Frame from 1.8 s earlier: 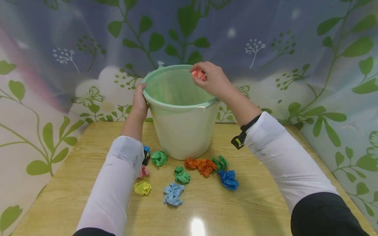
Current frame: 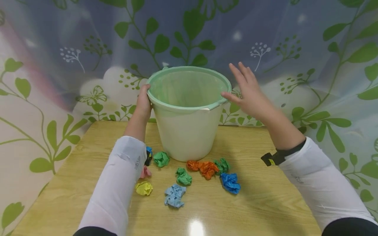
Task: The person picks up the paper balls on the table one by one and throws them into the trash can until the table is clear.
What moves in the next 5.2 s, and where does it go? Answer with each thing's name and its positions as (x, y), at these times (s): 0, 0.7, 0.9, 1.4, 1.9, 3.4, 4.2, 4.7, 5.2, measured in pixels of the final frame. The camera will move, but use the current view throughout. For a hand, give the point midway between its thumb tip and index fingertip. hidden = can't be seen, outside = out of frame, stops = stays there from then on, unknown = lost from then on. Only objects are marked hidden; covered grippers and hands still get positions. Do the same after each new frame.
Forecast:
dark blue crumpled paper ball: (230, 183) (230, 183) (230, 183) (230, 183) (228, 177) (234, 177) (236, 177) (241, 160) (242, 144)
right hand: (224, 81) (234, 121) (234, 133) (228, 156) (224, 168) (230, 176) (232, 175) (236, 158) (237, 144)

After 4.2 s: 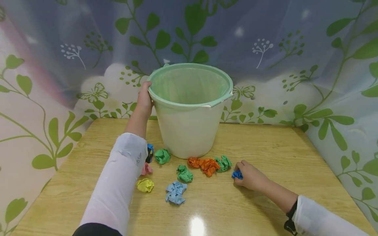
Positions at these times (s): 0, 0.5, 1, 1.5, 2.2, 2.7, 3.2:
dark blue crumpled paper ball: (237, 174) (242, 158) (244, 142) (246, 128) (249, 90) (238, 67) (225, 54)
right hand: (233, 173) (237, 156) (238, 142) (240, 127) (242, 92) (231, 69) (219, 57)

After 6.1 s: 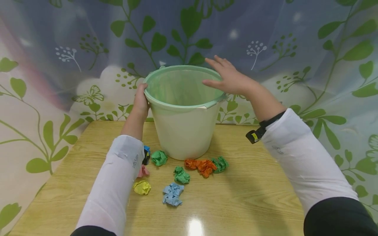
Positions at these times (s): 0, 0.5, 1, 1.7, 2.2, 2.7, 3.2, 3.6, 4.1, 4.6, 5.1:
green crumpled paper ball: (220, 165) (220, 165) (220, 165) (220, 165) (220, 165) (217, 165) (217, 164) (218, 163) (225, 155) (234, 136) (244, 110)
right hand: (204, 73) (225, 80) (232, 103) (214, 149) (211, 161) (210, 163) (211, 163) (214, 163) (220, 154) (227, 136) (236, 111)

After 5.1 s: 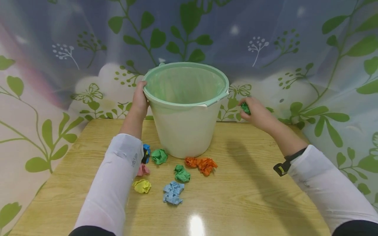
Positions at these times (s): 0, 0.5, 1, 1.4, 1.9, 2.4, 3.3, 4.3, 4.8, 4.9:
green crumpled paper ball: (245, 108) (244, 82) (228, 64) (207, 69) (200, 77) hidden hidden hidden hidden hidden
right hand: (237, 109) (236, 84) (218, 68) (199, 71) (192, 79) (192, 77) (225, 82) (219, 133) (207, 151) (206, 153)

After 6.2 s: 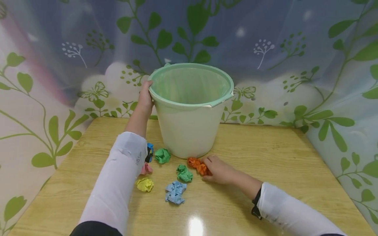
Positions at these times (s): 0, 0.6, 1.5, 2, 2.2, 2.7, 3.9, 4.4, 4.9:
large orange crumpled paper ball: (203, 169) (202, 169) (215, 151) (231, 124) (239, 114) (246, 87) (209, 71) (204, 77) (203, 86)
right hand: (202, 167) (203, 168) (213, 149) (226, 124) (233, 114) (240, 88) (205, 75) (200, 81) (198, 84)

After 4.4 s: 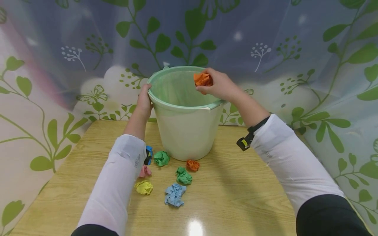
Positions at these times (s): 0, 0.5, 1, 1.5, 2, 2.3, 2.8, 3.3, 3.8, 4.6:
large orange crumpled paper ball: (203, 80) (202, 88) hidden hidden hidden hidden hidden hidden hidden hidden
right hand: (199, 83) (197, 86) (197, 83) (206, 83) (216, 102) (216, 118) (203, 147) (193, 171) (190, 173) (196, 173)

